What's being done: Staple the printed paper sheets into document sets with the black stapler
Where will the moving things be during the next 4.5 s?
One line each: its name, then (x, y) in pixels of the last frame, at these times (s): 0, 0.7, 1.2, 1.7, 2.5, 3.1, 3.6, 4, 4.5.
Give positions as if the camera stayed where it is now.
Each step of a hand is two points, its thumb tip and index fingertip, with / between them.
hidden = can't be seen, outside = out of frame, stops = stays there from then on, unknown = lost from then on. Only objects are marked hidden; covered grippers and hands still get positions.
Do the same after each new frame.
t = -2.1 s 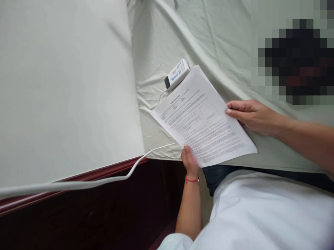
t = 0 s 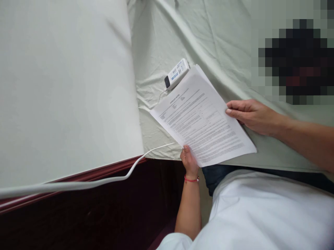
stack of printed paper sheets: (203, 118) (202, 119) (208, 128) (224, 149) (248, 153) (247, 152) (250, 153) (253, 150) (252, 151)
right hand: (221, 113)/(217, 116) (221, 114)/(217, 117) (225, 116)/(224, 119) (247, 141)/(248, 141) unknown

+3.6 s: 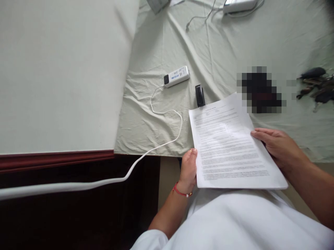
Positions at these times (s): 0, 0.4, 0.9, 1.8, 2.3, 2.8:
stack of printed paper sheets: (229, 144) (231, 143) (230, 143) (230, 140) (227, 148) (204, 142)
left hand: (199, 147)/(202, 153) (201, 143)/(204, 150) (201, 142)/(203, 151) (200, 141)/(204, 149) (196, 148)/(200, 156) (177, 153)/(183, 155)
right hand: (248, 134)/(249, 136) (253, 134)/(249, 134) (216, 90)/(213, 85) (184, 95)/(185, 97) (187, 79)/(184, 79) (222, 90)/(217, 92)

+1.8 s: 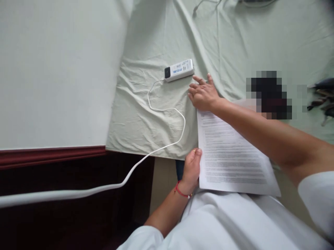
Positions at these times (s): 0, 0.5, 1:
stack of printed paper sheets: (233, 149) (229, 157) (206, 149)
left hand: (202, 148)/(205, 155) (198, 156)/(199, 162) (177, 161)/(182, 161)
right hand: (186, 95)/(187, 96) (194, 79)/(189, 78) (232, 96)/(224, 96)

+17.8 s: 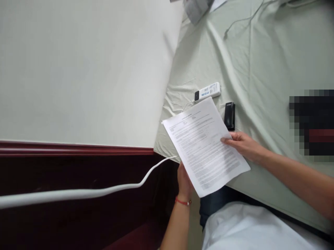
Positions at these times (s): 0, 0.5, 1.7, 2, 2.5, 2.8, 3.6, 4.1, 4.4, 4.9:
stack of printed paper sheets: (205, 145) (202, 151) (243, 184) (250, 179) (254, 173) (255, 169) stops
left hand: (183, 157)/(195, 156) (198, 173)/(204, 165) (212, 154)/(214, 156) (217, 140)/(214, 146) (218, 136)/(215, 141) (218, 135)/(216, 139) (219, 134)/(214, 140) (219, 136)/(214, 141) (221, 136)/(216, 140) (222, 135)/(218, 139)
right hand: (218, 140)/(216, 142) (215, 148)/(217, 148) (262, 182)/(268, 179) (270, 178)/(275, 174) (276, 171)/(282, 166) (285, 164)/(287, 160) (283, 166)/(288, 168) (287, 155)/(292, 140) (223, 110)/(223, 99) (213, 112)/(213, 108)

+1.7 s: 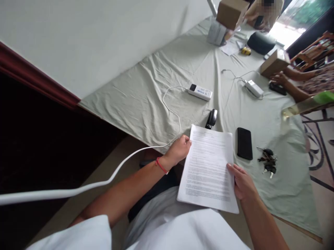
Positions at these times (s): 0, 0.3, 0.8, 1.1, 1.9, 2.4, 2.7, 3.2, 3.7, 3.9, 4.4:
stack of printed paper sheets: (209, 166) (214, 163) (217, 159) (216, 158) (217, 158) (217, 158) (216, 158) (216, 157) (215, 161) (215, 162) (204, 146)
left hand: (191, 140)/(192, 142) (196, 130)/(195, 134) (197, 128)/(197, 130) (198, 128)/(198, 130) (199, 127)/(198, 129) (199, 129)/(199, 129) (199, 130)/(199, 130) (201, 129)/(199, 130) (198, 131)/(198, 133) (197, 131)/(198, 133) (178, 119)/(178, 122)
right hand: (223, 164)/(224, 163) (227, 162)/(226, 162) (231, 158)/(229, 158) (234, 156)/(230, 156) (232, 157)/(230, 159) (243, 149)/(243, 143) (222, 110)/(221, 104) (202, 109)/(200, 106) (223, 106)/(220, 102) (239, 131)/(240, 124) (222, 142)/(219, 143)

